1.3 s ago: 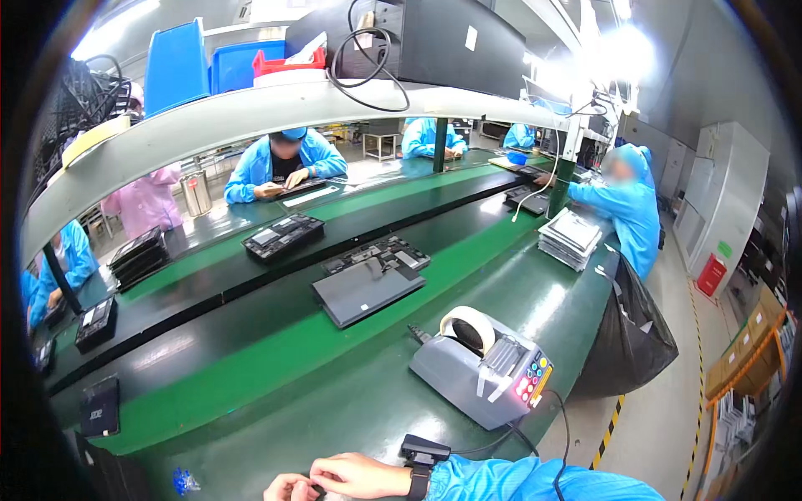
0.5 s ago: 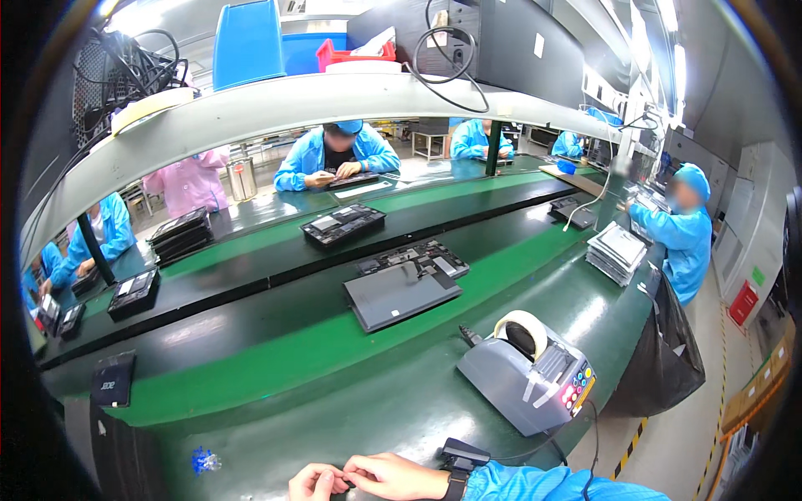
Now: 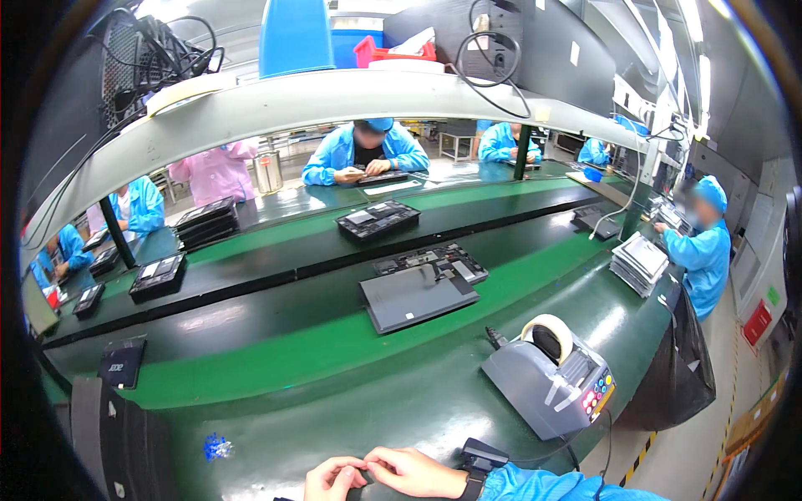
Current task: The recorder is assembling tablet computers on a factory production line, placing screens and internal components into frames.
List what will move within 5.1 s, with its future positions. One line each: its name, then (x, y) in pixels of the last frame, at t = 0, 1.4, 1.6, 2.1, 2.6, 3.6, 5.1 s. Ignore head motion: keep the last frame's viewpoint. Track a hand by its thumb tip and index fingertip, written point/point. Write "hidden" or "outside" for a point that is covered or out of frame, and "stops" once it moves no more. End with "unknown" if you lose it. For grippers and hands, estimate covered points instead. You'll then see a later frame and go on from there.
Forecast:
tablet screen panel: (417, 299) (417, 299) (417, 299) (417, 299) (417, 299) (417, 299) outside
tablet frame with circuit boards: (436, 263) (436, 263) (436, 263) (436, 263) (436, 263) (436, 263) (391, 439)
left hand: (351, 468)/(363, 465) (357, 469)/(365, 464) (356, 470)/(363, 464) (346, 467)/(355, 473) (333, 463)/(342, 469) outside outside
right hand: (371, 469)/(369, 466) (370, 469)/(369, 465) (368, 469)/(367, 465) (367, 471)/(364, 469) (355, 452)/(354, 455) (377, 337)/(381, 335) (469, 433)/(458, 443)

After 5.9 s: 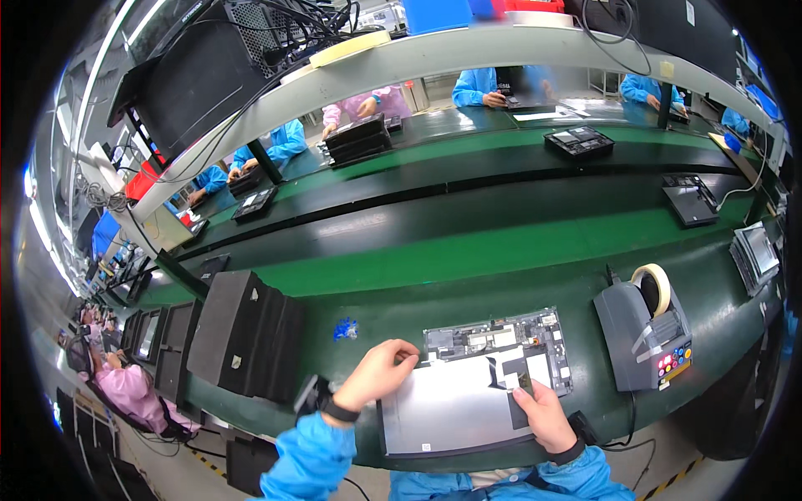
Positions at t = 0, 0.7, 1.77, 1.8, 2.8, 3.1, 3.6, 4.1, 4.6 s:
tablet screen panel: (459, 403) (466, 404) (469, 402) (469, 401) (453, 408) (450, 409) (452, 408) (398, 368) (506, 361)
left hand: (414, 361)/(413, 354) (430, 368)/(419, 378) (433, 366)/(423, 367) (433, 367)/(424, 367) (424, 351)/(420, 351) (348, 325)/(345, 323) (336, 317)/(327, 310) (404, 323)/(420, 313) (525, 324)/(503, 321)
right hand: (517, 392)/(507, 385) (515, 396)/(506, 394) (513, 397)/(505, 396) (513, 398)/(506, 396) (517, 396)/(511, 388) (516, 397)/(511, 386) (515, 396)/(510, 390) (474, 389)/(459, 399) (599, 349)/(577, 351)

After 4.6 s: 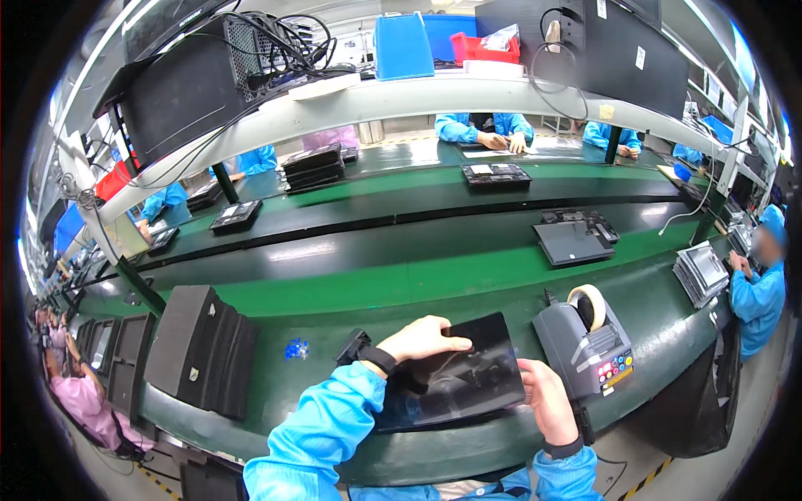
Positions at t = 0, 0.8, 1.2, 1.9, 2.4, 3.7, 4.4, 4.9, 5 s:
tablet screen panel: (451, 374) (442, 382) (447, 380) (447, 370) (441, 375) (423, 387) (425, 384) (406, 354) (417, 362)
small piece of tape: hidden hidden hidden hidden hidden (389, 364) (408, 355) (337, 351) (346, 363)
left hand: (467, 343)/(447, 341) (389, 391)/(377, 399) (397, 388)/(380, 402) (383, 359)/(370, 339) (366, 365)/(353, 358) (384, 368)/(370, 359) (383, 362)/(369, 354) (325, 364)/(327, 354) (339, 377)/(343, 373)
right hand: (539, 362)/(518, 365) (508, 358)/(520, 355) (507, 363)/(524, 357) (502, 356)/(510, 354) (561, 411)/(566, 411) (398, 366)/(410, 353) (414, 363)/(418, 345) (433, 430)/(450, 391) (415, 429)/(432, 393)

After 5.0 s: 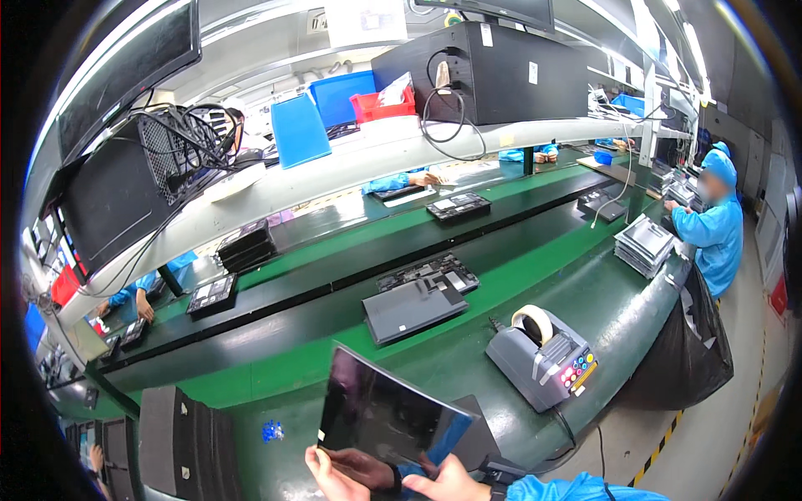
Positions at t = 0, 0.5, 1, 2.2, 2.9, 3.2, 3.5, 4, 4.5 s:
tablet screen panel: (386, 420) (420, 455) (456, 453) (406, 475) (259, 416) (246, 327) (235, 341) (195, 369) (195, 369)
tablet screen panel: (414, 309) (414, 309) (414, 309) (414, 309) (414, 309) (414, 309) (414, 309) (414, 309) (338, 323)
tablet frame with circuit boards: (434, 273) (434, 273) (434, 273) (434, 273) (434, 273) (434, 273) (434, 273) (434, 273) (349, 299)
small piece of tape: (321, 436) hidden hidden outside (315, 447) hidden hidden hidden hidden
small piece of tape: hidden hidden (595, 385) (430, 426) (244, 379) hidden hidden hidden hidden
left hand: (320, 450)/(322, 445) (352, 461)/(361, 452) (380, 452)/(384, 446) (361, 472)/(365, 462) (245, 432)/(259, 419) (247, 358)/(232, 354) (210, 363)/(216, 371) (267, 333)/(276, 346) (291, 341)/(294, 345)
right hand: (403, 480)/(408, 444) (451, 460)/(450, 466) (596, 389)/(591, 394) (443, 420)/(443, 419) (459, 371)/(450, 388) (461, 380)/(453, 398) (456, 385)/(447, 402) (458, 384)/(450, 400) (451, 387)/(443, 403)

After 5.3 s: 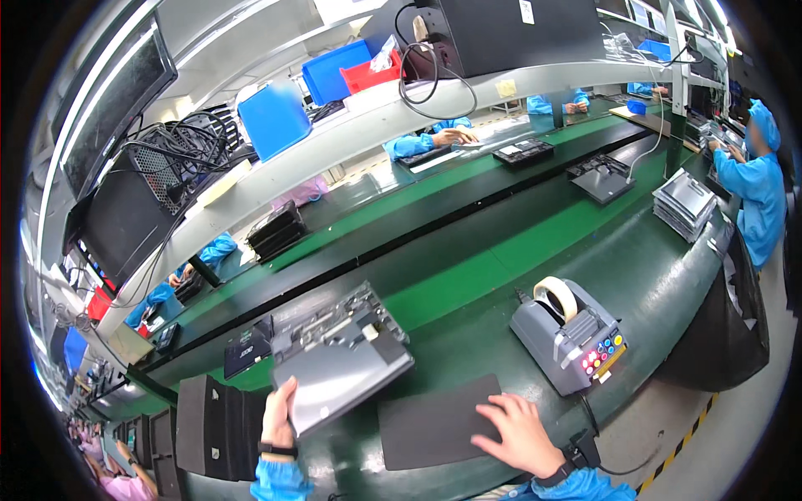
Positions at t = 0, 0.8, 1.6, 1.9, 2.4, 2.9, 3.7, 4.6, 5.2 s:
tablet screen panel: (342, 377) (414, 459) (401, 436) (390, 453) (370, 458) (371, 455) (373, 452) (384, 456) (343, 466)
tablet frame with circuit boards: (338, 323) (388, 410) (383, 393) stops
left hand: (293, 381)/(302, 381) (387, 476)/(388, 468) (373, 442)/(360, 447) (356, 454)/(353, 467) (358, 432)/(351, 433) (360, 426)/(354, 441) (362, 432)/(357, 429) (309, 408)/(306, 412) (269, 434)/(283, 421)
right hand: (482, 434)/(485, 409) (484, 412)/(495, 398) (486, 404)/(501, 391) (466, 421)/(471, 418) (450, 427)/(448, 430) (446, 427)/(446, 433) (446, 427)/(446, 433) (448, 426)/(448, 431) (426, 435)/(415, 440)

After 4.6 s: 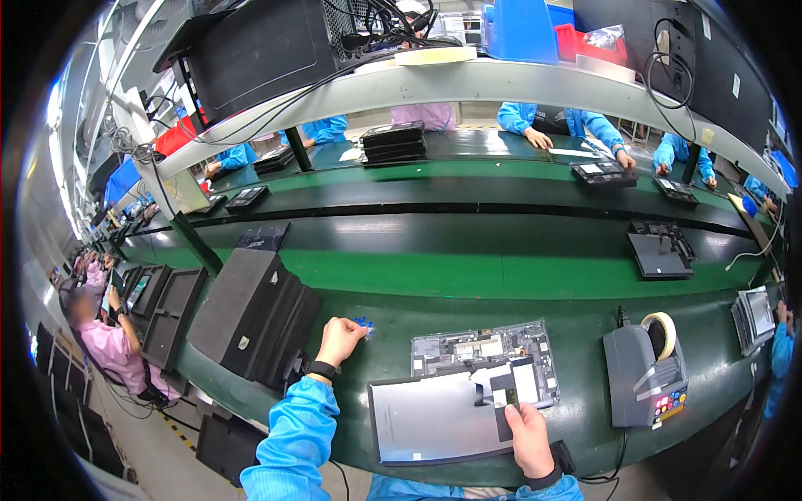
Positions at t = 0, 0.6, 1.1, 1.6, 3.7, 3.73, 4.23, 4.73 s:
tablet screen panel: (445, 416) (409, 415) (472, 328) (485, 377) (487, 374) (486, 371) (487, 371) (457, 379)
small piece of tape: hidden hidden hidden hidden hidden hidden (658, 422) (599, 407)
left hand: (364, 330)/(357, 332) (323, 345)/(344, 337) (485, 280)/(485, 317) (492, 315)/(481, 318) (418, 357)/(403, 344) (411, 358)/(396, 345) (403, 361)/(388, 347) (425, 363)/(409, 348)
right hand: (510, 407)/(503, 411) (492, 408)/(476, 409) (492, 418)/(474, 417) (541, 362)/(534, 362) (575, 378)/(582, 373) (580, 392)/(586, 387) (661, 428)/(658, 428) (475, 378)/(479, 367)

